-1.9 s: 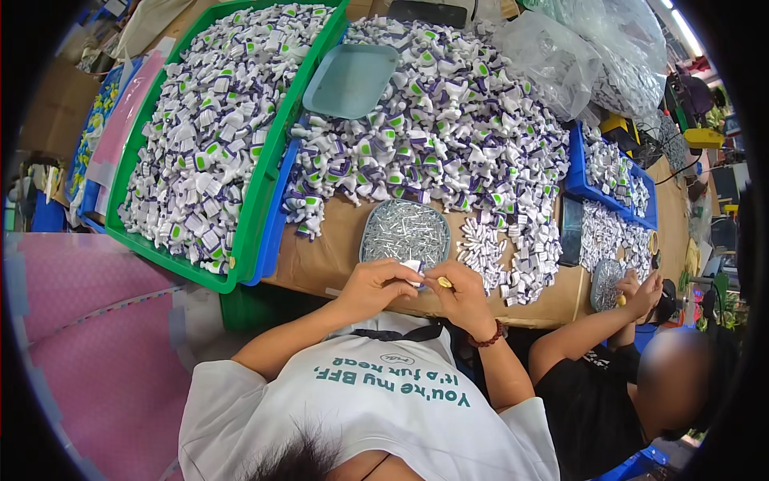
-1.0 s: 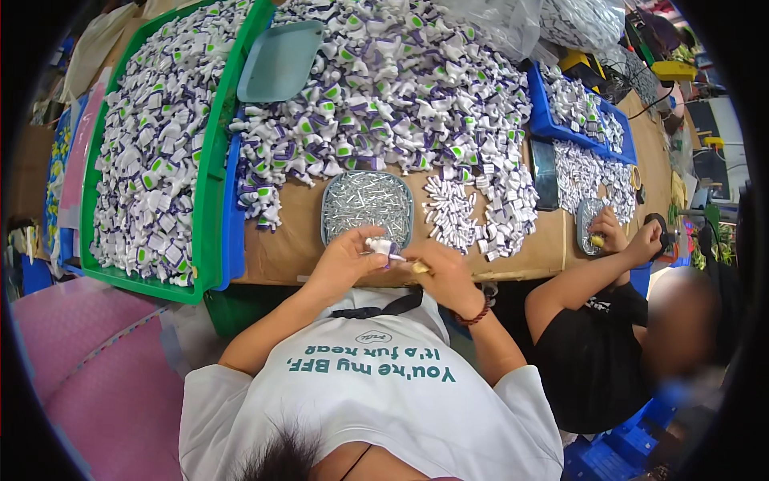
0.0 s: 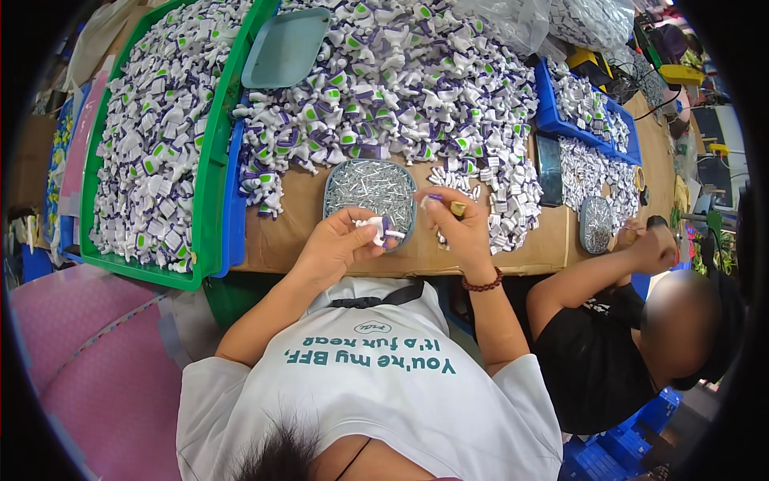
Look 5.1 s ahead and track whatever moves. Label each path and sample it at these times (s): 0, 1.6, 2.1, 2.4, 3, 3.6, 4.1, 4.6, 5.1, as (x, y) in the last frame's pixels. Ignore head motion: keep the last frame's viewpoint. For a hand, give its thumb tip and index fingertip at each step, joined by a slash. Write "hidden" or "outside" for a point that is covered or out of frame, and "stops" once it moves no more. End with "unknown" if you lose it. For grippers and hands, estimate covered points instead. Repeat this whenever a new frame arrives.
yellow-handled small tool: (458, 209) (416, 229) (400, 231) (380, 252) (372, 260) (369, 246) (376, 234) (382, 223) (387, 214)
white and purple toy body: (375, 228) (367, 234) (362, 227) (367, 240) (360, 250) (358, 246) (99, 176) hidden hidden
white and purple toy leg piece: (430, 200) (384, 229) hidden hidden hidden hidden hidden hidden hidden
left hand: (372, 227)/(375, 220) (370, 241)/(369, 232) (359, 224)/(371, 235) (358, 221)/(373, 241) (354, 241)/(369, 257) (349, 233)/(362, 244) (107, 180)/(105, 172) (85, 167)/(84, 158) (291, 193)/(292, 175)
right hand: (428, 206)/(424, 192) (393, 234)/(391, 228) (397, 245)/(388, 211) (377, 266)/(368, 221) (369, 272)/(356, 236) (366, 260)/(354, 230) (414, 209)/(404, 197) (420, 219)/(417, 207) (393, 216)/(389, 211)

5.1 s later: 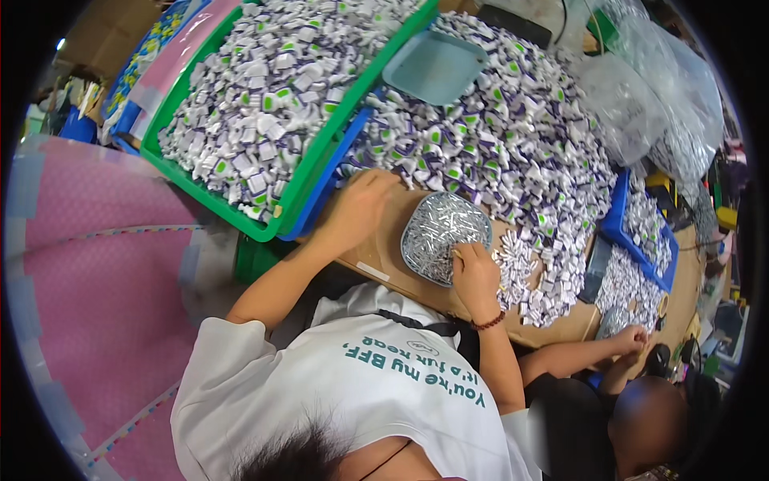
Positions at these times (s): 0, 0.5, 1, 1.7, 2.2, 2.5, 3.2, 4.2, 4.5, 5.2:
yellow-handled small tool: (457, 254) (479, 250) (499, 251) (479, 269) (484, 265) (510, 257) (539, 264) (476, 272) (505, 278) (491, 289)
white and purple toy body: hidden hidden (411, 220) (445, 241) (444, 245) (434, 231) (444, 250) (447, 263) (453, 262) (455, 266)
left hand: (390, 198)/(399, 182) (405, 189)/(411, 185) (408, 204)/(415, 197) (442, 245)/(449, 237) (448, 255)/(452, 244) (435, 237)/(443, 231) (443, 251)/(449, 244) (444, 258)/(450, 253) (452, 260)/(458, 258) (448, 260)/(455, 264)
right hand: (460, 257)/(459, 252) (468, 250)/(469, 244) (483, 244)/(479, 251) (457, 261)/(458, 255) (455, 259)/(458, 252) (492, 253)/(494, 248) (537, 267)/(542, 264) (466, 273)/(464, 259) (478, 274)/(478, 263) (469, 282)/(469, 269)

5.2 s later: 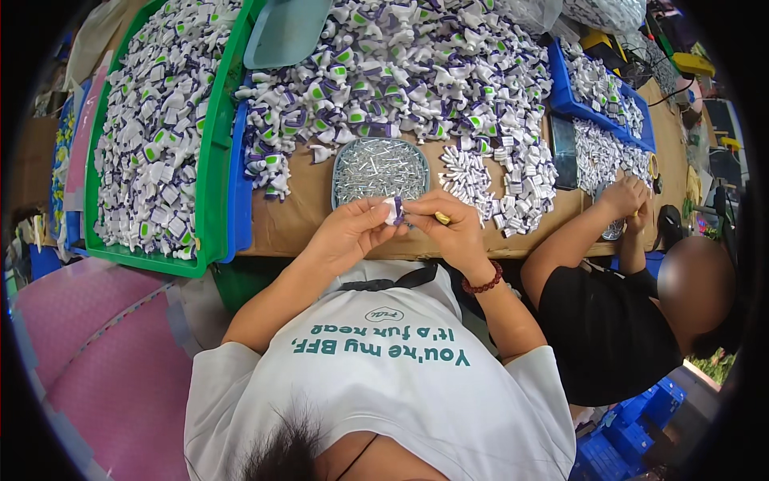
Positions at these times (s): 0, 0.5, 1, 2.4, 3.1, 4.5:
yellow-handled small tool: (441, 218) (425, 227) (418, 231) (501, 201) (457, 211) (439, 213)
white and purple toy body: (393, 210) (383, 212) (400, 214) (395, 228) (392, 208) (385, 210)
white and purple toy leg piece: hidden hidden hidden hidden (428, 194) (406, 212)
small white plastic peg: hidden hidden hidden (414, 233) (412, 213) hidden
left hand: (382, 207)/(393, 208) (382, 214)/(387, 201) (395, 229)/(401, 220) (393, 231)/(397, 217) (390, 210)/(397, 201) (386, 219)/(385, 205)
right hand: (413, 220)/(406, 208) (415, 227)/(409, 216) (424, 237)/(419, 223) (503, 208)/(503, 200) (429, 206)/(426, 184) (413, 216)/(414, 208)

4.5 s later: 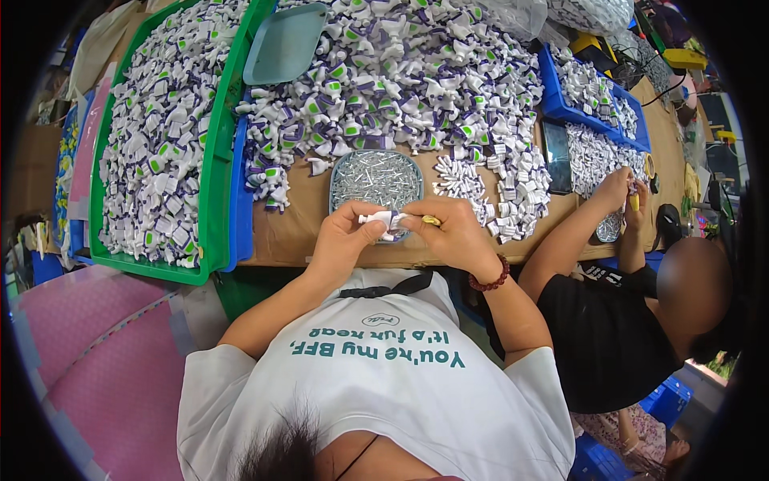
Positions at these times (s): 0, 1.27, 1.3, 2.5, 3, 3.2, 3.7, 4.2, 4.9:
yellow-handled small tool: (431, 220) (390, 238) (389, 239) hidden hidden hidden (396, 202) (406, 203) (414, 204)
white and purple toy body: (380, 219) (377, 225) (377, 225) (90, 129) hidden hidden hidden hidden hidden
white and purple toy body: hidden hidden hidden hidden hidden hidden hidden (319, 156) (363, 195)
left hand: (381, 227)/(380, 214) (368, 207)/(382, 234) (369, 209)/(383, 234) (100, 134)/(94, 130) (101, 142)/(103, 131) (207, 198)/(213, 175) (306, 180)/(309, 169) (327, 170)/(322, 151) (358, 196)/(361, 186)
right hand: (407, 224)/(407, 216) (385, 253)/(376, 211) (385, 253)/(376, 210) (439, 208)/(429, 201) (412, 215)/(408, 201) (404, 210)/(401, 200) (401, 208)/(400, 202) (403, 206)/(404, 201) (385, 215)/(387, 209)

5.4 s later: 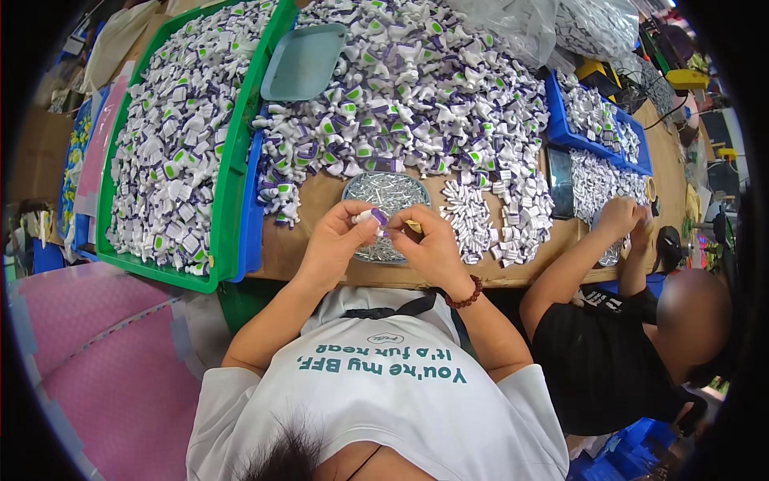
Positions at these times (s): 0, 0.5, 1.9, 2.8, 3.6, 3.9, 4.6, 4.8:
yellow-handled small tool: (412, 228) (422, 223) (438, 226) (456, 239) (492, 224) (512, 205) (448, 225) (446, 227)
white and purple toy body: (371, 219) (373, 220) (388, 231) (383, 241) (389, 246) (390, 244) (387, 233) (385, 231)
white and purple toy leg piece: hidden hidden hidden hidden hidden (490, 197) (410, 222) (409, 223)
small white plastic peg: hidden hidden (405, 229) (401, 249) (407, 251) (409, 250) (404, 238) hidden
left hand: (369, 223)/(371, 211) (378, 226)/(378, 213) (381, 231)/(387, 224) (381, 242)/(385, 234) (387, 247)/(391, 238) (389, 246)/(393, 238) (381, 231)/(387, 226) (379, 230)/(385, 224)
right hand: (391, 234)/(393, 226) (392, 229)/(397, 223) (412, 235)/(406, 226) (449, 242)/(441, 232) (497, 230)/(500, 228) (489, 206)/(490, 201) (413, 232)/(412, 216) (414, 231)/(413, 217)

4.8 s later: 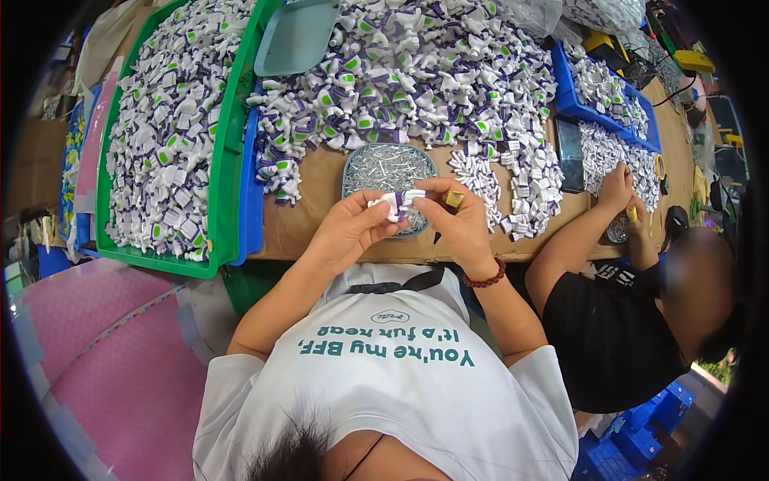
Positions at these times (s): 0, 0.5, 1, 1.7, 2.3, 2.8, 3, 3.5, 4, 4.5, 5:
yellow-handled small tool: (454, 200) (450, 204) (446, 203) (405, 233) (401, 240) (385, 235) (413, 205) (409, 208) (405, 211) (402, 212) (429, 191)
white and purple toy body: (389, 206) (390, 210) (390, 210) (390, 216) (393, 228) (372, 235) (324, 204) (154, 29) hidden hidden hidden
left hand: (383, 204)/(390, 198) (384, 206)/(390, 201) (394, 218)/(389, 206) (383, 195)/(397, 217) (387, 217)/(398, 235) (363, 219)/(382, 243) (314, 192)/(337, 199) (135, 30)/(140, 29) (196, 150)/(223, 131) (330, 158)/(334, 146) (335, 140)/(333, 134)
right hand: (420, 205)/(419, 190) (417, 210)/(417, 200) (414, 208)/(414, 203) (399, 247)/(395, 204) (396, 256)/(387, 206) (383, 248)/(372, 214) (404, 224)/(390, 203) (448, 196)/(438, 187) (414, 217)/(411, 205) (408, 217)/(407, 211) (415, 198)/(414, 196)

